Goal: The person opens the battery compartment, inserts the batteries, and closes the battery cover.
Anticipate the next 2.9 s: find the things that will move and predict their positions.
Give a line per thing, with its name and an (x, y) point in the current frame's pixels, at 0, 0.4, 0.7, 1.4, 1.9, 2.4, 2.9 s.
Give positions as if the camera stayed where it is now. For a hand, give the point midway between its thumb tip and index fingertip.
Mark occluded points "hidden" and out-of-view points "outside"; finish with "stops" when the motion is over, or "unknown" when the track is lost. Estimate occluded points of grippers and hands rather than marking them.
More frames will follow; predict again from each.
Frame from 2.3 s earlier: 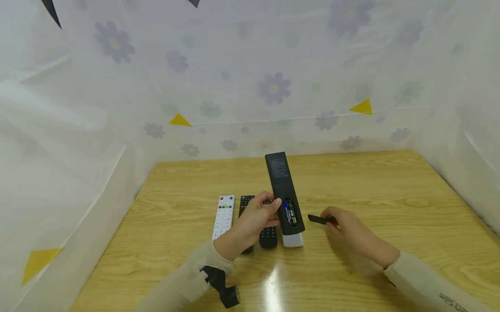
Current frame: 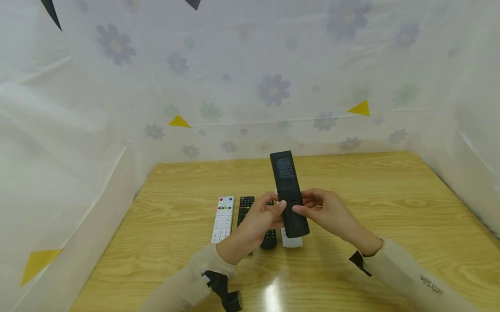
black remote with white buttons: (289, 194) (288, 193) (290, 190) (303, 198) (311, 202) (315, 209) hidden
left hand: (288, 202) (287, 201) (289, 199) (299, 207) (307, 211) (314, 219) unknown
right hand: (298, 202) (298, 200) (300, 201) (308, 205) (323, 208) (327, 214) unknown

